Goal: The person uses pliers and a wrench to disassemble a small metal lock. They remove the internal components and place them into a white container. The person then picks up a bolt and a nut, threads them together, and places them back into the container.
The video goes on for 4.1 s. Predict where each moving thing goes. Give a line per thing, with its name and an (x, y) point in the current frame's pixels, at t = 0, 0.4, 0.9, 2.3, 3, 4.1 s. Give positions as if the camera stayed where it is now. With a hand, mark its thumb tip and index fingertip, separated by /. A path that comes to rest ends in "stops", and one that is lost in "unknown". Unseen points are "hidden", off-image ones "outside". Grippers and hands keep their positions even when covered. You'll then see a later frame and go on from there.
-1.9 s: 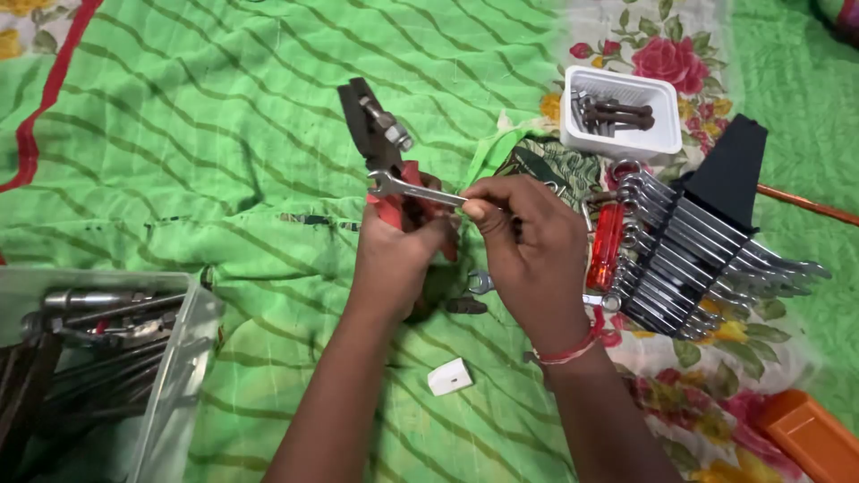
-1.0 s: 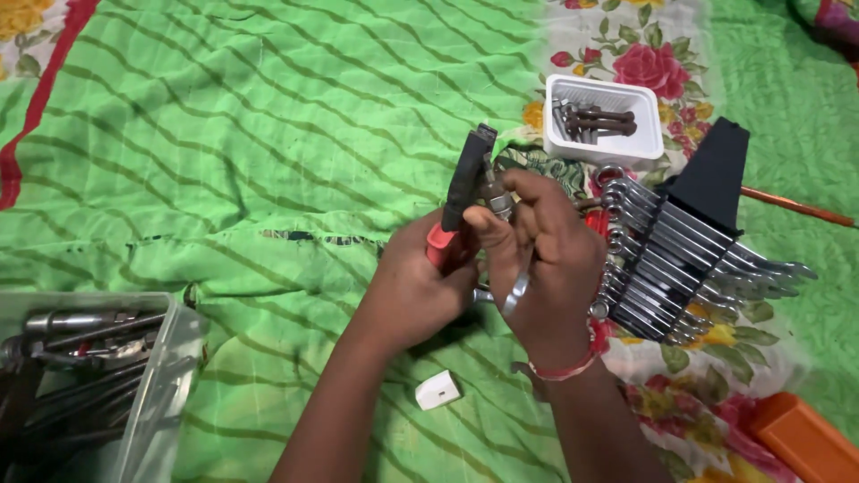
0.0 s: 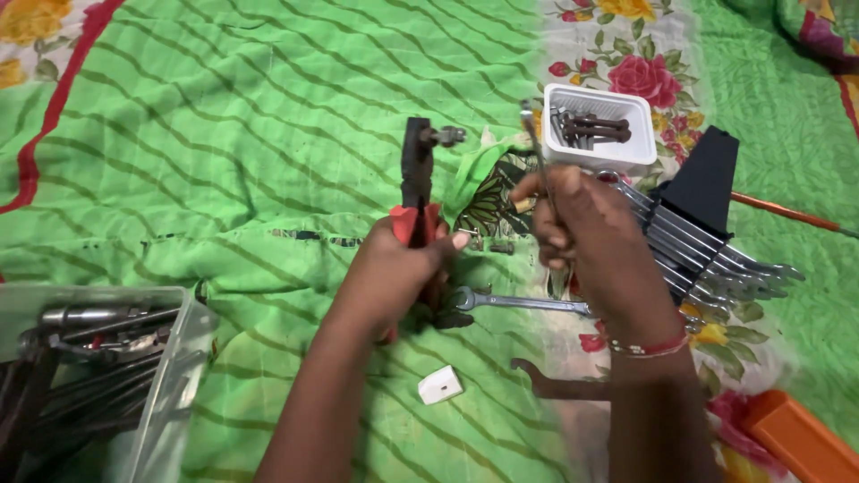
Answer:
red-handled pliers: (416, 195) (428, 201) (457, 220) (471, 227) (467, 216) (404, 191)
small silver combination wrench: (541, 164) (540, 181) (577, 197) (569, 216) (555, 199) (572, 205)
metal bolt with nuts: (444, 137) (461, 149) (506, 179) (523, 196) (513, 183) (432, 162)
left hand: (461, 242)/(437, 251) (466, 273)/(446, 255) (481, 296)/(461, 279) (488, 304)/(462, 291) (499, 283)/(476, 269) (461, 212)/(444, 213)
right hand: (564, 169)/(519, 200) (552, 180)/(547, 210) (589, 186)/(593, 213) (574, 207)/(585, 221) (572, 187)/(570, 235) (543, 185)/(538, 205)

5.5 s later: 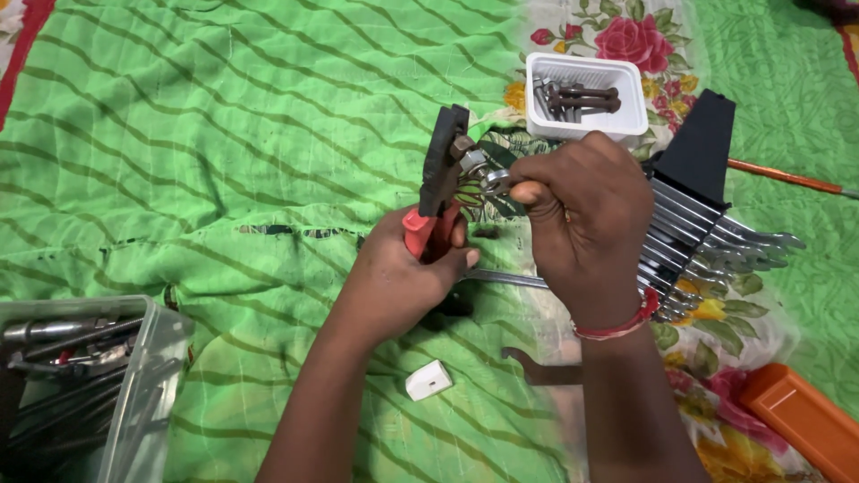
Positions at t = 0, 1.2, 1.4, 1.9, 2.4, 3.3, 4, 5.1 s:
red-handled pliers: (434, 195) (449, 215) (443, 211) (428, 210) (395, 229) (397, 255) (400, 256) (402, 265)
small silver combination wrench: (510, 178) (542, 171) (583, 149) (587, 160) (532, 192) (525, 260) (525, 267) (510, 274)
metal bolt with nuts: (474, 161) (514, 161) (499, 148) (528, 163) (477, 211) (485, 258) (488, 260) (488, 274)
left hand: (475, 257)/(453, 251) (484, 287)/(464, 267) (486, 281)/(466, 265) (416, 248)/(414, 220) (383, 266)/(384, 256) (379, 286)/(395, 267) (385, 289)/(396, 268) (377, 298)/(400, 275)
right hand: (498, 178)/(515, 177) (561, 170)/(526, 214) (575, 178)/(561, 209) (593, 164)/(585, 166) (526, 189)/(509, 158) (515, 269)/(509, 248) (522, 272)/(514, 261) (503, 280)/(500, 272)

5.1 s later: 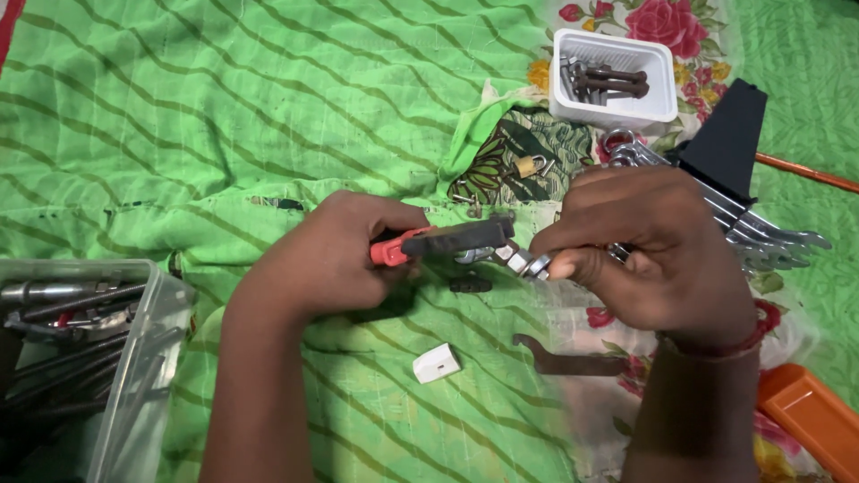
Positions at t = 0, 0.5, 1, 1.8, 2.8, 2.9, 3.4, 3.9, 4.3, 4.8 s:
red-handled pliers: (425, 244) (424, 237) (424, 238) (454, 202) (443, 204) (442, 199) (442, 201) (420, 182) (406, 194) (416, 203)
small silver combination wrench: (550, 260) (561, 255) (558, 251) (557, 225) (527, 227) (520, 223) (523, 193) (568, 154) (555, 176) (557, 191)
metal bolt with nuts: (515, 259) (513, 248) (516, 250) (521, 200) (496, 204) (495, 199) (496, 177) (488, 146) (485, 175) (505, 190)
left hand: (398, 277)/(422, 255) (399, 269)/(416, 254) (400, 274)/(420, 254) (458, 245)/(457, 222) (483, 258)/(477, 229) (482, 253)/(486, 219) (498, 233)/(468, 196) (454, 214)/(445, 198) (392, 237)/(414, 222) (403, 237)/(418, 227)
right hand: (544, 266)/(539, 258) (536, 277)/(543, 255) (522, 290)/(533, 247) (512, 240)/(550, 224) (517, 266)/(506, 237) (528, 259)/(509, 225) (510, 189)/(494, 221) (559, 156)/(545, 117) (552, 160)/(551, 151) (558, 182)/(556, 176)

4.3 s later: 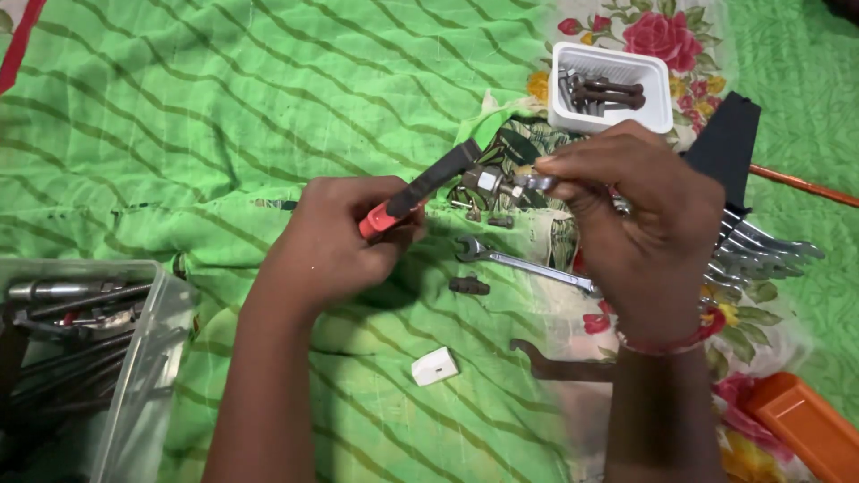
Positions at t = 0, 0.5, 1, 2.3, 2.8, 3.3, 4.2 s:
red-handled pliers: (408, 199) (418, 207) (438, 230) (435, 233) (438, 233) (437, 235) (428, 229)
small silver combination wrench: (553, 182) (555, 197) (604, 228) (633, 237) (635, 236) (639, 235) (564, 241)
metal bolt with nuts: (486, 181) (504, 197) (524, 235) (524, 244) (526, 242) (526, 242) (516, 236)
left hand: (393, 240)/(416, 225) (404, 240)/(419, 231) (419, 252)/(438, 220) (416, 261)/(437, 229) (414, 258)/(437, 226) (415, 259)/(434, 230) (409, 255)/(430, 230)
right hand: (550, 167)/(549, 159) (556, 188)/(553, 182) (608, 213)/(588, 220) (585, 235)/(577, 224) (571, 240)/(574, 221) (574, 236)/(579, 226) (541, 261)/(545, 224)

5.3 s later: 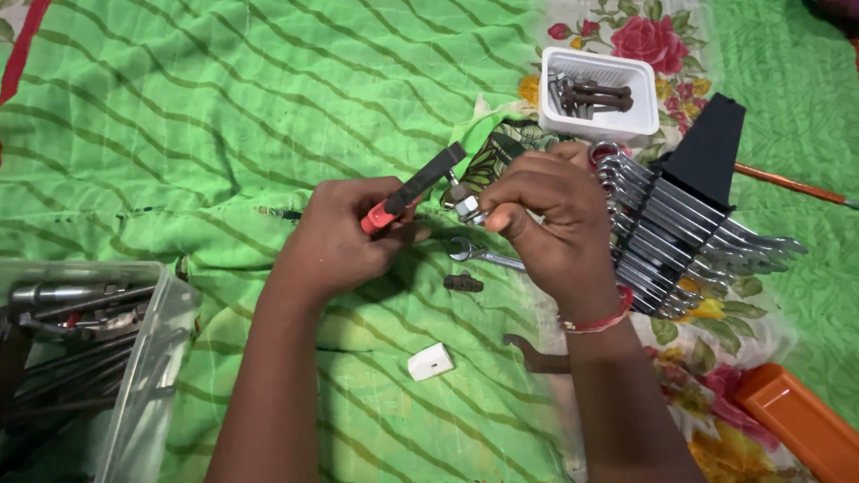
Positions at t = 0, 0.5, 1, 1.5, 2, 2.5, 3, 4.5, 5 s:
red-handled pliers: (401, 199) (395, 197) (390, 195) (385, 199) (364, 189) (312, 124) (227, 122) (253, 118) (259, 106)
small silver combination wrench: (494, 215) (468, 216) (448, 221) (411, 295) (487, 275) (588, 139) (548, 192) stops
metal bolt with nuts: (463, 201) (448, 202) (439, 196) (443, 207) (387, 212) (387, 212) (387, 212) (399, 224) (260, 319)
left hand: (414, 236)/(399, 219) (394, 233)/(400, 218) (396, 229)/(404, 212) (399, 200)/(403, 176) (353, 198)/(346, 171) (327, 142)/(319, 128) (276, 140)/(268, 119) (291, 137)/(288, 122) (289, 126)/(295, 121)
right hand: (478, 222)/(490, 213) (472, 210)/(458, 219) (480, 207)/(438, 240) (452, 229)/(442, 280) (530, 170)/(512, 221) (594, 132)/(570, 149) (403, 234)/(390, 203) (377, 237)/(377, 220) (154, 464)/(93, 399)

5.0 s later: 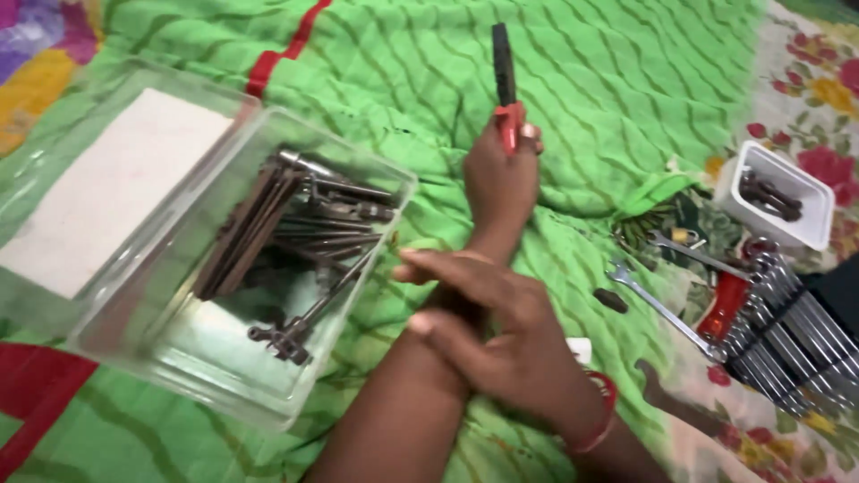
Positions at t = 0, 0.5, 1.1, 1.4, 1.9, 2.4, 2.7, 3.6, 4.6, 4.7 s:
red-handled pliers: (507, 99) (513, 97) (495, 100) (505, 97) (509, 96) (522, 103) (531, 111) (639, 170) stops
small silver combination wrench: (703, 258) (703, 258) (710, 261) (697, 268) (835, 211) (770, 220) (631, 267) stops
metal bolt with nuts: (457, 262) (308, 294) stops
left hand: (528, 123)/(525, 121) (532, 117)/(528, 115) (507, 114)/(514, 119) (517, 112)/(520, 119) (519, 112)/(522, 119) (531, 120)/(532, 131) (536, 120)/(537, 137) (663, 206)/(670, 169) (651, 209)/(643, 210) (649, 213)/(641, 209)
right hand: (424, 325)/(414, 257) (541, 235)/(538, 214) (750, 278)/(757, 251) (708, 288)/(714, 273) (802, 215)/(814, 205) (791, 222)/(784, 211) (722, 256)/(703, 239) (673, 248)/(660, 238) (789, 264)/(820, 243) (772, 262)/(806, 239)

